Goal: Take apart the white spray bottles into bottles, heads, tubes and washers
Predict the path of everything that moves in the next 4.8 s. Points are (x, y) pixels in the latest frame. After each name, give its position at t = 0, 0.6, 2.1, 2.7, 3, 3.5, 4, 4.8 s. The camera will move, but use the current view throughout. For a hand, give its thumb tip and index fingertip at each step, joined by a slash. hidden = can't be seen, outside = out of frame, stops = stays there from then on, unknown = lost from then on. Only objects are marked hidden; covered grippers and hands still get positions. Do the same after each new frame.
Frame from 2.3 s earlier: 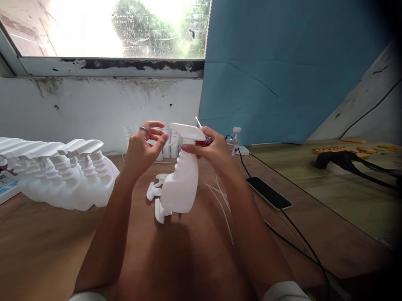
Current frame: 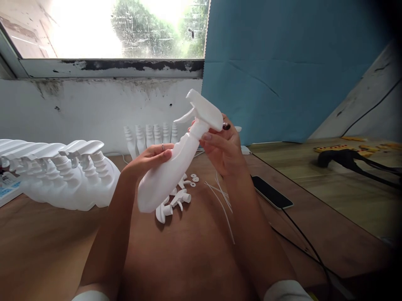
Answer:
white plastic bottle: (165, 176) (145, 146) (123, 142) (120, 145) stops
white trigger spray head: (203, 113) (365, 85) (297, 87) (186, 127) (170, 135) (170, 138) (159, 135) (159, 151)
thin white dip tube: hidden (251, 103) (226, 145) (208, 165) hidden hidden hidden hidden
small screwdriver: (225, 127) hidden hidden (205, 133) (194, 138) (190, 145) (201, 145) (213, 137)
left hand: (172, 151)/(182, 153) (147, 138)/(140, 132) (127, 144)/(122, 145) (162, 120)/(172, 123) (179, 141)/(173, 140) (176, 139)/(173, 137) (168, 132)/(155, 134) (166, 139)/(160, 146)
right hand: (201, 133)/(205, 120) (341, 104)/(368, 100) (282, 111)/(295, 102) (191, 134)/(196, 129) (175, 143)/(180, 138) (175, 147)/(186, 151) (176, 139)/(198, 153) (211, 127)/(208, 134)

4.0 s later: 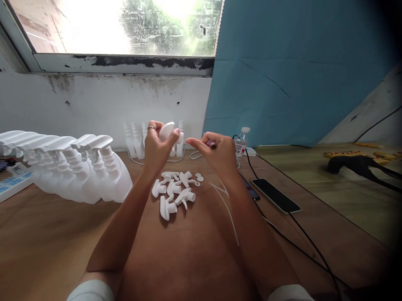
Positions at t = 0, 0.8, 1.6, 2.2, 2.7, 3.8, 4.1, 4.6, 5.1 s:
white trigger spray head: (169, 132) (167, 148) (170, 149) (161, 145) (166, 148) (152, 189) (154, 193) (150, 196) (148, 198)
small white washer: hidden (167, 147) (209, 167) (209, 167) (209, 167) (209, 167) (209, 167) (209, 167) hidden
small screwdriver: (212, 144) (223, 137) (194, 143) (185, 145) (198, 141) (221, 179) (228, 177) (218, 175) (209, 179)
left hand: (179, 129)/(165, 131) (175, 136)/(168, 143) (172, 136)/(167, 140) (166, 135)/(161, 142) (175, 137)/(167, 145) (154, 189)/(153, 185) (157, 197)/(158, 191) (154, 198)/(155, 195) (152, 200)/(156, 197)
right hand: (187, 137)/(208, 152) (221, 126)/(217, 134) (191, 138)/(190, 143) (186, 141)/(181, 145) (204, 128)/(196, 139) (217, 173)/(215, 177) (222, 172)/(218, 175) (215, 175)/(212, 171) (206, 179)/(201, 176)

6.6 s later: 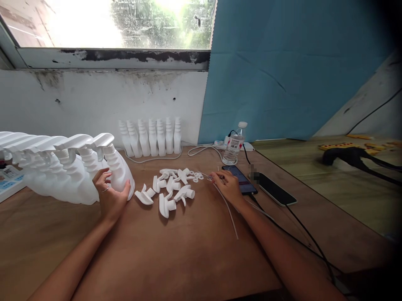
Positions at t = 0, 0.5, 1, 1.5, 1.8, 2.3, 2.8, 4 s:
small screwdriver: (217, 177) (218, 177) (212, 181) (211, 178) (235, 181) (287, 163) (271, 161) (205, 196)
white plastic bottle: (119, 173) (131, 176) (154, 183) (165, 185) (174, 182) (177, 137) (185, 136) (181, 143)
white trigger spray head: (103, 140) (141, 148) (204, 200) (205, 190) (221, 174) (255, 163) (250, 165) (178, 213)
thin white dip tube: hidden hidden hidden hidden hidden (228, 125) (222, 133) (212, 175)
left hand: (130, 182)/(112, 172) (137, 183)/(125, 169) (151, 197)/(161, 191) (154, 197)/(164, 189) (160, 189)/(165, 173) (175, 145)/(168, 137) (189, 148)/(182, 144) (182, 206)/(184, 205)
right hand: (213, 174)/(211, 177) (212, 176)/(209, 176) (204, 189)/(208, 184) (199, 193)/(207, 192) (220, 185)/(223, 195) (246, 161)/(264, 165) (239, 164)/(251, 162) (193, 194)/(194, 195)

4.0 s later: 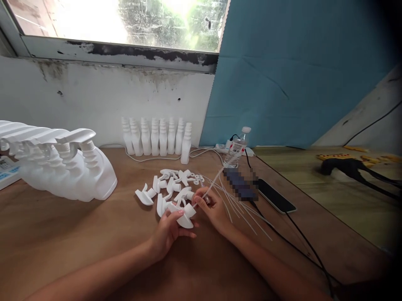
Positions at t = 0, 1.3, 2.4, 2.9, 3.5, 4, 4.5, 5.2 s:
small screwdriver: (208, 199) (230, 185) hidden (216, 229) (212, 214) (202, 208) (214, 190) (195, 248)
white trigger spray head: (185, 217) (181, 221) (185, 223) (181, 221) (181, 224) (182, 222) (182, 224) (146, 191)
small white washer: hidden (183, 221) (187, 221) (183, 219) (183, 222) (183, 221) (172, 240) (181, 277)
left hand: (184, 208)/(186, 207) (182, 204)/(185, 216) (188, 209)/(185, 215) (186, 209)/(182, 216) (188, 210)/(182, 219) (187, 209)/(185, 217) (183, 207)/(186, 215) (153, 197)/(148, 185)
right hand: (196, 197)/(196, 198) (240, 181)/(218, 184) unknown

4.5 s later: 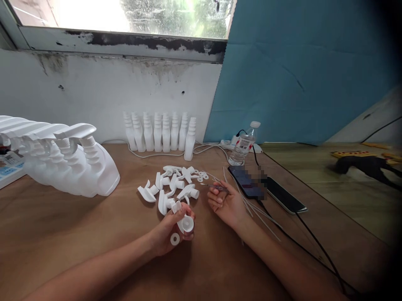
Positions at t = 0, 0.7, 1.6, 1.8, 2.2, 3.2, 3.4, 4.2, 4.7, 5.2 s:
small screwdriver: (219, 188) (198, 247) (218, 204) (223, 195) (223, 192) (242, 182) (221, 187) (256, 178) hidden hidden
white trigger spray head: (185, 223) (147, 189) (144, 182) (144, 181) (140, 180) stops
small white washer: (175, 239) (183, 277) (207, 223) (206, 208) (205, 187) stops
white plastic bottle: (104, 168) (104, 168) (104, 168) (104, 168) (104, 168) (138, 171) (147, 169) (144, 171) (174, 142) (180, 144)
white trigger spray head: (79, 132) (79, 132) (79, 132) (79, 132) (79, 132) (173, 161) (206, 186) (248, 162) (255, 161) (242, 168)
thin white dip tube: hidden hidden hidden hidden hidden hidden hidden (207, 153) (228, 117) (221, 123)
left hand: (187, 205)/(189, 213) (155, 194)/(150, 181) (150, 181)/(147, 175) (150, 182)/(148, 174) (124, 178)/(122, 171) (134, 184)/(134, 175) (148, 181)/(155, 180) (145, 165)/(149, 156) (175, 143)/(169, 136) (180, 145)/(172, 141)
right hand: (218, 181)/(217, 185) (190, 238)/(193, 256) (212, 188)/(216, 206) (217, 182)/(217, 198) (220, 181)/(218, 193) (231, 171)/(221, 182) (206, 165)/(201, 182) (240, 165)/(239, 157) (246, 159)/(253, 153) (235, 165)/(238, 156)

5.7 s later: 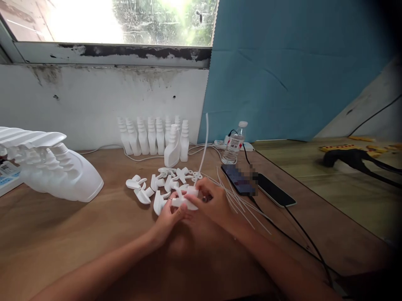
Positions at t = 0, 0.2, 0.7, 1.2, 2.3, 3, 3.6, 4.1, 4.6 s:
small screwdriver: hidden (209, 196) (212, 185) (228, 170) (208, 217) (199, 206) (195, 206) (209, 188) (213, 187)
white trigger spray head: (186, 199) (186, 211) (189, 241) (186, 220) (180, 222) (178, 224) (178, 222) (180, 224) (185, 225)
thin white dip tube: (205, 147) (210, 159) (213, 157) hidden hidden hidden hidden hidden hidden
small white washer: hidden hidden hidden (189, 219) (182, 220) (182, 223) (181, 221) (193, 190) (194, 184)
left hand: (186, 200)/(185, 192) (184, 208)/(183, 206) (192, 228)/(184, 226) (191, 230)/(184, 217) (187, 222)/(186, 221) (192, 233)/(186, 233) (191, 228)/(186, 228) (191, 230)/(189, 227) (198, 262)/(193, 219)
right hand: (189, 193)/(199, 193) (191, 191)/(197, 200) (212, 172)/(213, 181) (221, 168)/(225, 179) (197, 214)/(199, 225) (197, 199)/(198, 204) (195, 199)/(196, 202) (210, 184)/(209, 187) (210, 184)/(206, 187)

